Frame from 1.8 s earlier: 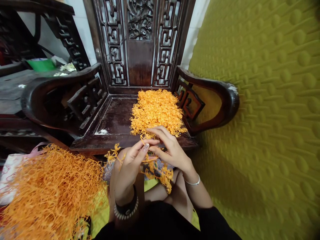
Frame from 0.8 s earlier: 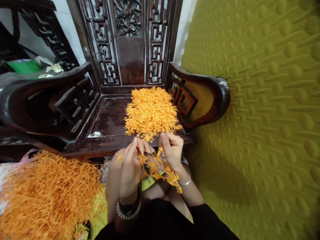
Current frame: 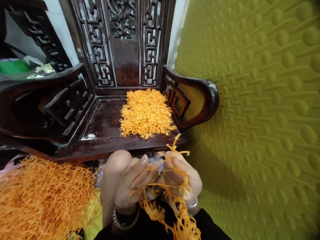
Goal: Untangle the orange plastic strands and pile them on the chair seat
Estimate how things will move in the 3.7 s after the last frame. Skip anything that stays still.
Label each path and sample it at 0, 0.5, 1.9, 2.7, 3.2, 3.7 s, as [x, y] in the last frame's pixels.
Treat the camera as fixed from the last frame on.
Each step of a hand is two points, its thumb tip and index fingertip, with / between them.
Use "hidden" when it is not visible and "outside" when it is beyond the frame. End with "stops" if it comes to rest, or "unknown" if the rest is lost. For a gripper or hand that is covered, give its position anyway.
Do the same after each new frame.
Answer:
branching orange plastic strands: [167, 197] [144, 182] [143, 170] [132, 191] [138, 179] [139, 178]
right hand: [176, 156]/[173, 168] [237, 139]/[238, 123] [177, 139]/[182, 159] unknown

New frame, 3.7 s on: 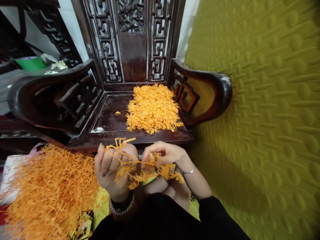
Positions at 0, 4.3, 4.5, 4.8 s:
branching orange plastic strands: [142, 170] [129, 175] [134, 157] [126, 141]
left hand: [102, 145]/[105, 174] [117, 153]/[126, 158] [118, 145]/[124, 149] [123, 137]/[125, 140]

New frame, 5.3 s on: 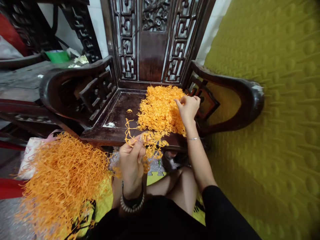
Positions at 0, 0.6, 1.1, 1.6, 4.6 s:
branching orange plastic strands: [146, 145] [147, 149] [132, 196] [106, 191] [129, 134]
left hand: [142, 137]/[142, 140] [144, 135]/[150, 141] [88, 167]/[113, 189] [64, 172]/[91, 173] [108, 125]/[121, 133]
right hand: [176, 98]/[178, 103] [158, 128]/[154, 139] [263, 152]/[229, 178] [179, 111]/[180, 112] [124, 114]/[123, 110]

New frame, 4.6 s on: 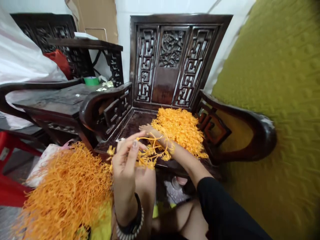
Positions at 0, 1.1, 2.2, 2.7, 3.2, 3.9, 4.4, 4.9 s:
branching orange plastic strands: [149, 152] [185, 199] hidden [170, 170] [202, 183] [204, 186] outside hidden
left hand: [133, 142]/[141, 150] [168, 150]/[166, 136] unknown
right hand: [135, 131]/[135, 127] [181, 170]/[191, 150] unknown

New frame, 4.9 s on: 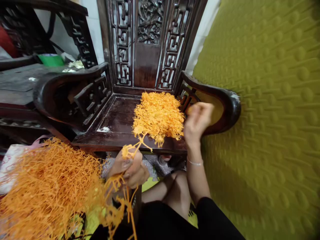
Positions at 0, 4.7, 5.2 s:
branching orange plastic strands: hidden [162, 172] [90, 206]
right hand: [190, 109]/[184, 112] [198, 132]/[187, 149] unknown

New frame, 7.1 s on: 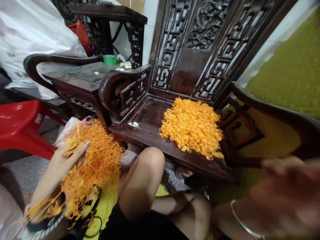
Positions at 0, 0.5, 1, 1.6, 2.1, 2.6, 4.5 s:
branching orange plastic strands: [67, 170] [56, 176] [69, 193] [77, 189] outside [156, 172] [174, 162]
left hand: [89, 144]/[81, 155] [66, 140]/[82, 144] [89, 150]/[83, 173] [82, 157]/[90, 160] outside [157, 140]/[160, 148] [151, 147]/[159, 158]

